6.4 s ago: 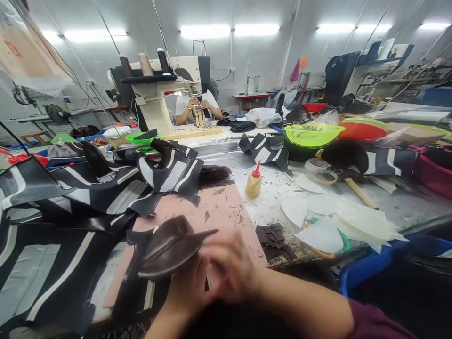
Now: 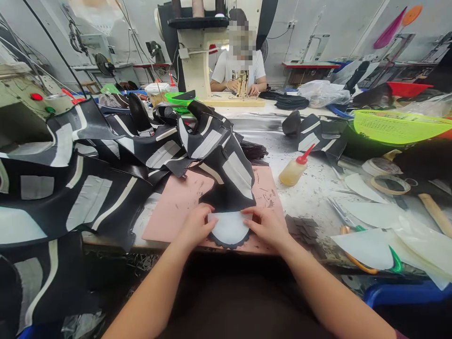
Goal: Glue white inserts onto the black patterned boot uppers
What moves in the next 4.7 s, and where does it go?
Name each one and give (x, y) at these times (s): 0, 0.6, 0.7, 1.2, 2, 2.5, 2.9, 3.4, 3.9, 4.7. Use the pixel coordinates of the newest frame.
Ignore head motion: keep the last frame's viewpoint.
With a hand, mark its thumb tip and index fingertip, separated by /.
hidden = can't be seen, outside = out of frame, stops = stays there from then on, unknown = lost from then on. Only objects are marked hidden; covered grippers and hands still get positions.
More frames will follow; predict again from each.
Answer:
black patterned boot upper: (227, 188) (226, 185) (226, 187) (214, 209) (202, 201) (199, 201) (199, 202) (196, 196) (197, 200) (199, 201)
white half-round insert: (230, 228) (225, 225) (230, 225) (155, 212) (165, 204) stops
glue bottle with red nozzle: (293, 170) (293, 170) (293, 170) (300, 166) (337, 177) (293, 168) (301, 164) (310, 160) (303, 165) (306, 169)
left hand: (213, 217)/(214, 215) (232, 239)/(235, 219) (236, 243)/(237, 219) (187, 222)/(188, 209) (248, 228)/(252, 202) stops
right hand: (246, 221)/(240, 214) (234, 235)/(231, 214) (243, 216)/(236, 201) (302, 166)/(292, 162) (362, 171)/(337, 168) (288, 165)/(299, 168) (303, 158)/(307, 157) (328, 148)/(314, 144) (300, 157)/(303, 149) (295, 169)/(307, 161)

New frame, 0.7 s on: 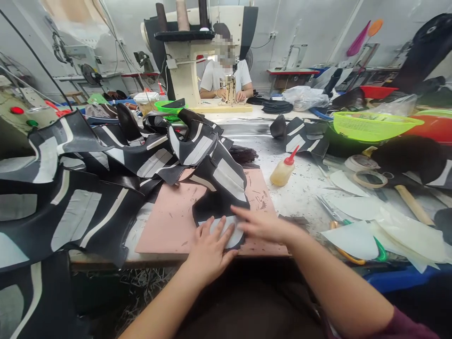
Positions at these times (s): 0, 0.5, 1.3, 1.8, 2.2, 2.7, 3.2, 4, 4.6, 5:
black patterned boot upper: (220, 193) (209, 216) (196, 209) (194, 209) (194, 210) (191, 205) (192, 208) stops
white half-round insert: (226, 232) (148, 224) (159, 215) stops
glue bottle with red nozzle: (282, 171) (290, 167) (325, 176) (282, 170) (288, 165) (296, 160) (289, 166) (294, 170) (286, 171) (276, 169)
left hand: (234, 249)/(232, 224) (182, 231)/(183, 219) (244, 232)/(247, 206) (243, 233)/(247, 205) (243, 232)/(247, 205) (241, 228)/(245, 204) (241, 229)/(245, 204) (242, 230)/(246, 205) stops
right hand: (238, 221)/(231, 206) (291, 168)/(281, 164) (342, 170)/(321, 168) (277, 169)/(288, 170) (290, 161)/(294, 160) (310, 151)/(299, 148) (287, 161)/(290, 152) (284, 171)/(294, 163) (285, 173)/(293, 170) (274, 170)/(283, 170)

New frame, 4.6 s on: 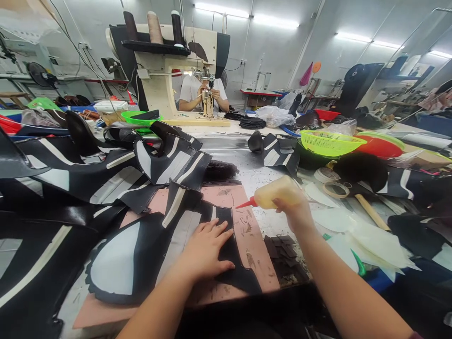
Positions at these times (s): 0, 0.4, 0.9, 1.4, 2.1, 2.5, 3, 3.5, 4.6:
black patterned boot upper: (169, 243) (169, 242) (169, 243) (173, 242) (174, 238) (178, 245) (187, 269) (150, 278) (155, 271)
white half-round insert: (114, 262) (115, 260) (117, 260) (119, 260) (122, 260) (125, 262) hidden hidden (173, 205)
glue bottle with red nozzle: (273, 194) (261, 192) (262, 197) (270, 220) (291, 242) (313, 257) (342, 247) (323, 241) (226, 191)
left hand: (231, 265)/(232, 231) (232, 267)/(232, 231) (232, 266)/(231, 233) (234, 271)/(230, 236) (235, 275)/(230, 234) (232, 263)/(214, 253) (135, 268)/(159, 266) (211, 285)/(215, 277) (218, 269)/(200, 230)
right hand: (271, 196)/(277, 190) (259, 192)/(267, 189) (259, 197)/(266, 193) (269, 221)/(276, 215) (288, 252)/(290, 226) (326, 255)/(302, 240) (369, 248)/(329, 226) (342, 240)/(314, 222) (220, 198)/(232, 187)

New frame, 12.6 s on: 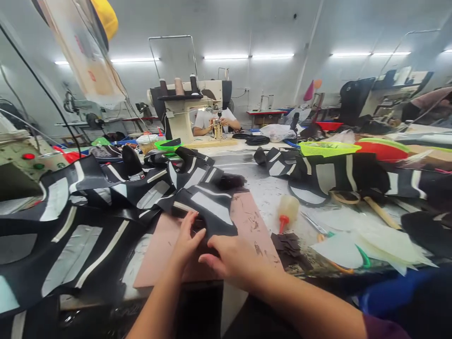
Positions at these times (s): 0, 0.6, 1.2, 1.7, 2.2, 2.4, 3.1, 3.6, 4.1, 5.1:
black patterned boot upper: (205, 212) (225, 217) (223, 220) (221, 223) (226, 232) (203, 222) (196, 234) (192, 232) stops
white half-round insert: (232, 303) (236, 250) (224, 257) (223, 257) (225, 262) (173, 251) (158, 236) (154, 237) stops
glue bottle with red nozzle: (287, 210) (287, 210) (287, 210) (287, 210) (289, 210) (290, 210) (322, 198) (281, 196) (272, 195) (282, 223)
left hand: (202, 227)/(196, 212) (238, 281)/(230, 239) (210, 252)/(207, 250) (224, 272)/(229, 254) (206, 274)/(222, 266) (157, 264)/(173, 257) (243, 240)/(241, 244) (245, 251)/(241, 227) (241, 258)/(242, 227) (243, 258)/(243, 227)
right hand: (205, 250)/(208, 248) (251, 231)/(253, 225) (234, 239)/(234, 236) (233, 245)/(227, 245) unknown

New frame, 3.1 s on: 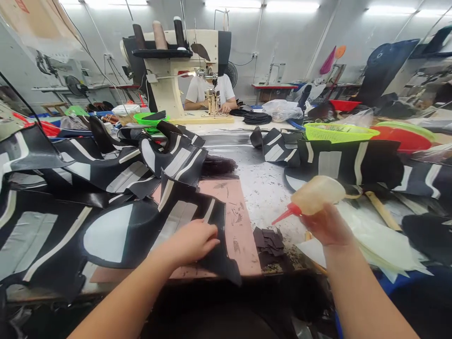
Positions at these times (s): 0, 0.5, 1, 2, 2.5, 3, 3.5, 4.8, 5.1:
black patterned boot upper: (162, 231) (161, 227) (157, 227) (161, 226) (163, 225) (164, 227) (166, 234) (174, 238) (174, 238)
white half-round insert: (109, 235) (109, 235) (109, 235) (112, 232) (113, 232) (116, 237) hidden (175, 197) (176, 196)
glue bottle with red nozzle: (316, 196) (269, 190) (259, 188) (265, 221) (277, 240) (289, 242) (307, 235) hidden (228, 184)
left hand: (218, 239)/(216, 242) (219, 250)/(220, 221) (214, 258)/(221, 222) (216, 257)/(222, 221) (217, 255)/(223, 221) (202, 249)/(199, 232) (155, 242)/(163, 246) (215, 251)/(204, 215) (215, 250)/(204, 215)
right hand: (313, 196)/(303, 191) (263, 194)/(265, 188) (247, 190)/(257, 188) (251, 225)/(261, 218) (261, 252)/(271, 225) (294, 245)/(276, 238) (318, 240)/(296, 224) unknown

